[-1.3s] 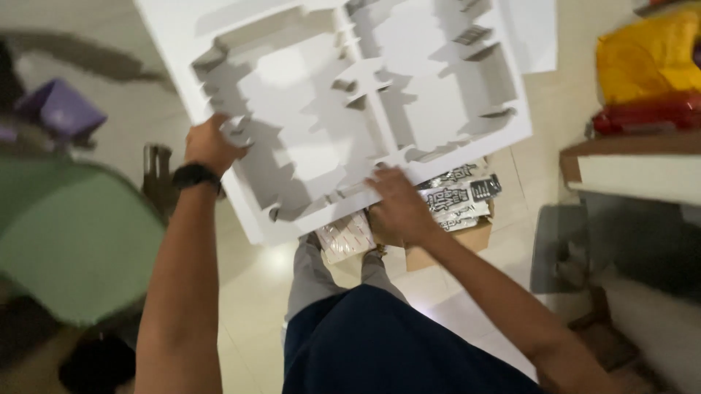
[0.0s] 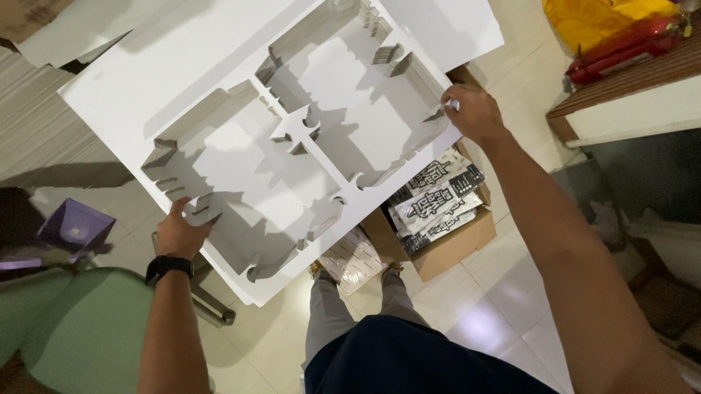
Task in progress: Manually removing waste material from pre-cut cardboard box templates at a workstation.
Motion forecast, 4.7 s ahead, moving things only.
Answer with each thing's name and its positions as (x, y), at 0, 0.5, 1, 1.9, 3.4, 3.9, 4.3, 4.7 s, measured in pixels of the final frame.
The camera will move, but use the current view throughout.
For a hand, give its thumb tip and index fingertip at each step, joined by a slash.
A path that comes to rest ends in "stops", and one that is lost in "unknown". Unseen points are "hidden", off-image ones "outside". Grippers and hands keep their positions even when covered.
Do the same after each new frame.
stack of white cardboard cutout frames: (301, 137) (301, 133) (300, 131) (300, 133) (278, 153) (284, 151) (302, 147) (307, 129)
left hand: (213, 221)/(189, 201) (212, 222)/(190, 202) (211, 226)/(192, 201) (211, 226)/(194, 201) (224, 244)/(220, 268) (203, 252)/(177, 258) (210, 219)/(189, 188) (211, 203)/(191, 178)
right hand: (448, 108)/(443, 102) (443, 109)/(438, 105) (337, 127)/(328, 117) (328, 125)/(322, 120) (267, 114)/(269, 88) (398, 344)/(410, 337) outside outside

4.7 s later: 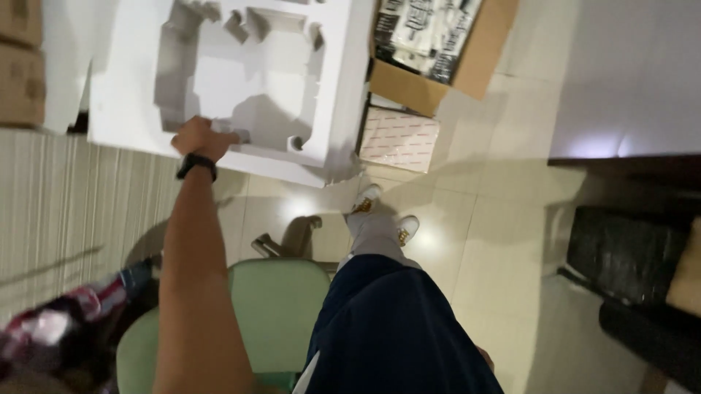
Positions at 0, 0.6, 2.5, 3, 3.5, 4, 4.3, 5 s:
right hand: (466, 358)/(471, 356) (377, 196)/(380, 185) (417, 371)/(412, 367) outside outside outside outside outside

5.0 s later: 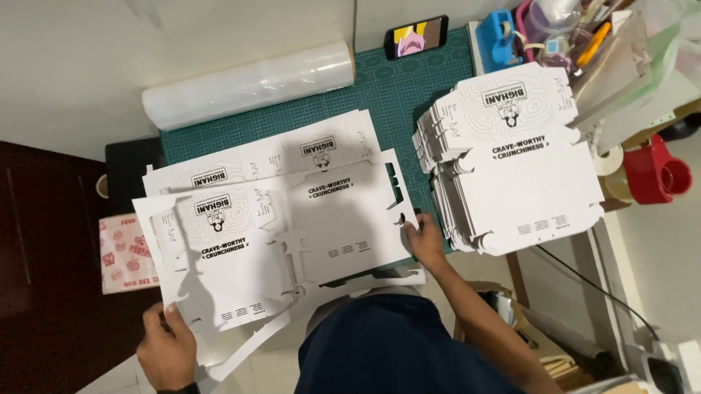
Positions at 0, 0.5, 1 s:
single white cardboard waste frame: (285, 243) (291, 265) (319, 321)
left hand: (169, 309)/(163, 307) (179, 351)/(171, 346) outside
right hand: (407, 222)/(413, 224) (419, 268)/(427, 268) (454, 281)/(459, 278)

